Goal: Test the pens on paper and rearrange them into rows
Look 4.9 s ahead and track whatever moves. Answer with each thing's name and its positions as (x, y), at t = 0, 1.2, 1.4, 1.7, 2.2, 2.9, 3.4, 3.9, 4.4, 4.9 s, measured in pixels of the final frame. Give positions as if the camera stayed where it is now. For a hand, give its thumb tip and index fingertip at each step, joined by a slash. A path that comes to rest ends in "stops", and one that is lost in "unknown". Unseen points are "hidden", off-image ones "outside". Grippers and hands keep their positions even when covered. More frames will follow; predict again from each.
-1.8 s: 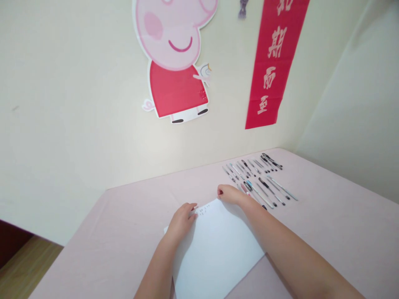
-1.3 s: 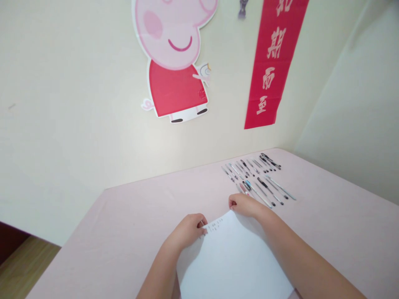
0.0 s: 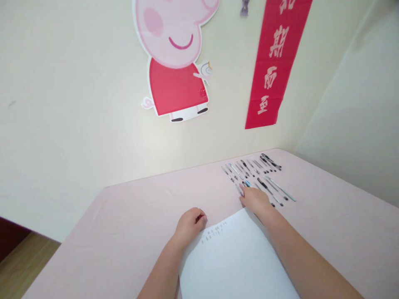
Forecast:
clear pen with black clip: (239, 190) (238, 188) (218, 200) (208, 214) (208, 208) stops
left hand: (204, 218)/(206, 221) (216, 230)/(219, 223) (216, 222)/(217, 216) (197, 203)/(200, 200) (194, 204)/(194, 200) (191, 201)/(194, 199) (188, 199)/(192, 199) stops
right hand: (243, 197)/(242, 191) (233, 187)/(233, 190) (218, 202)/(220, 204) (206, 215)/(210, 217) (210, 206)/(211, 218) (208, 209)/(211, 217) (209, 209)/(210, 217) (209, 210)/(211, 216) (207, 212)/(211, 218) (210, 206)/(210, 215)

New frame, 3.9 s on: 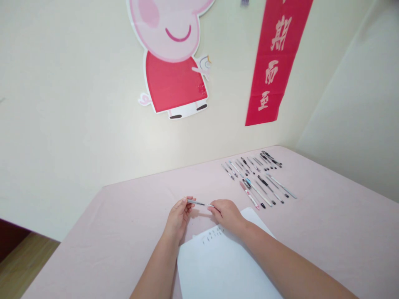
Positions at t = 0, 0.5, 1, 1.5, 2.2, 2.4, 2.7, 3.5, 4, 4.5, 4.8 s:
left hand: (188, 198)/(191, 198) (187, 198)/(190, 198) (186, 197)/(189, 197) (185, 197)/(188, 197) (185, 197)/(188, 197) (185, 197)/(188, 197) (185, 197)/(188, 197) (185, 197)/(188, 198) (185, 197)/(188, 199) (182, 196)/(186, 199) (179, 196)/(183, 199)
right hand: (209, 208)/(212, 215) (207, 211)/(211, 216) (210, 205)/(210, 213) (208, 209)/(210, 209) (210, 205)/(209, 213) (209, 209)/(208, 208) (211, 203)/(207, 208) (210, 206)/(208, 209) (210, 204)/(208, 209) (211, 209)/(209, 209) (213, 207)/(206, 205)

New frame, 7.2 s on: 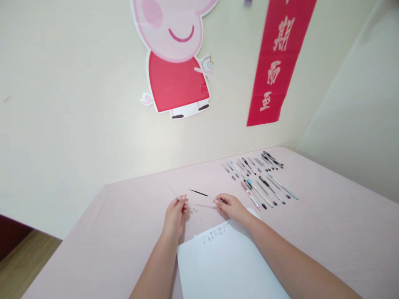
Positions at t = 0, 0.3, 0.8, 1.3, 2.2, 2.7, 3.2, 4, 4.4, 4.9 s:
clear pen with black clip: (219, 199) (217, 201) (218, 201) (219, 199) (212, 204) (211, 204) (216, 199) (218, 198) (218, 203) (212, 208)
black ink refill: (201, 194) (199, 197) (188, 201) (190, 215) hidden hidden hidden (191, 217) stops
translucent pen grip section: (183, 199) hidden hidden hidden hidden hidden hidden (191, 208) (187, 209) (182, 209)
left hand: (186, 196)/(186, 197) (193, 197)/(193, 196) (186, 196)/(186, 199) (190, 208)/(186, 214) (199, 201)/(202, 206) (202, 207)/(204, 209) (203, 209)/(203, 207) (190, 208)/(195, 207) (188, 209)/(191, 211) (178, 206)/(180, 208)
right hand: (214, 202)/(215, 205) (213, 204)/(213, 207) (215, 203)/(213, 204) (216, 201)/(213, 201) (213, 207)/(209, 205) (210, 205)/(209, 203) (216, 196)/(216, 197) (215, 198)/(216, 199) (216, 197)/(217, 201) (207, 202)/(207, 203)

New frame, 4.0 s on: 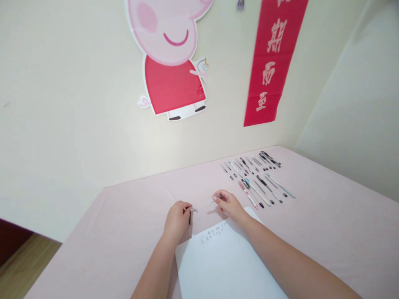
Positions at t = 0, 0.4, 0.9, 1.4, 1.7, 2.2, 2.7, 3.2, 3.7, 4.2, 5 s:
clear pen with black clip: (216, 199) (215, 203) (210, 208) (199, 207) (195, 207) (196, 207) (197, 212) (194, 211) hidden hidden hidden
translucent pen grip section: (190, 208) (186, 209) (181, 210) (187, 209) hidden hidden hidden hidden hidden hidden hidden
left hand: (189, 209)/(193, 208) (187, 209)/(189, 211) (176, 207)/(179, 209) (183, 209)/(185, 212) (189, 211)/(187, 213) (187, 213)/(187, 212) (188, 212)/(189, 212) (193, 213)/(191, 215) (192, 209)/(191, 207) (190, 206)/(190, 206) (162, 199)/(162, 199)
right hand: (213, 198)/(214, 199) (214, 197)/(215, 201) (205, 202)/(205, 203) (198, 211)/(196, 204) (196, 209)/(195, 204) (195, 211)/(196, 203) (200, 211)/(197, 208) (199, 210)/(196, 210) (200, 204)/(196, 205) (203, 199)/(200, 199) (204, 199)/(200, 200)

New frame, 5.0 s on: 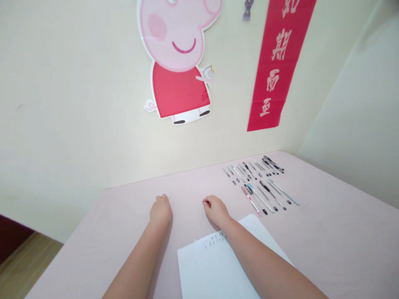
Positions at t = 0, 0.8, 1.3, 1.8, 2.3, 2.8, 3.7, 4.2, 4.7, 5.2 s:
left hand: (165, 202)/(165, 202) (157, 204)/(154, 210) (169, 212)/(161, 202) (167, 210)/(165, 201) (167, 210)/(166, 201) (169, 209)/(168, 200) (168, 208)/(168, 199) (169, 208)/(169, 200) (171, 210)/(173, 201) (180, 215)/(183, 204)

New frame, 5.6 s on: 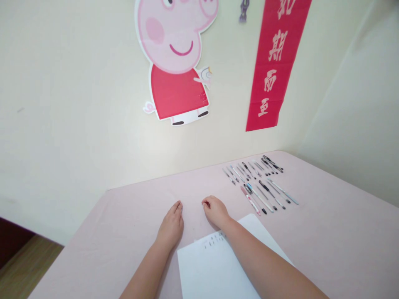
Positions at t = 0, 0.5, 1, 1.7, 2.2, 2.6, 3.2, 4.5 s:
clear pen with black clip: hidden hidden hidden hidden hidden hidden (138, 196) (134, 204)
left hand: (179, 215)/(183, 205) (174, 212)/(176, 203) (152, 208)/(153, 200) (137, 203)/(139, 196) (138, 201)/(138, 195) (138, 200)/(137, 194) (137, 199)/(136, 193) (190, 217)/(193, 206)
right hand: (206, 204)/(202, 205) (206, 204)/(202, 205) (206, 204)/(202, 205) (206, 204)/(202, 205) (206, 204)/(202, 205) (206, 204)/(202, 205) (206, 204)/(201, 202) (233, 204)/(233, 208)

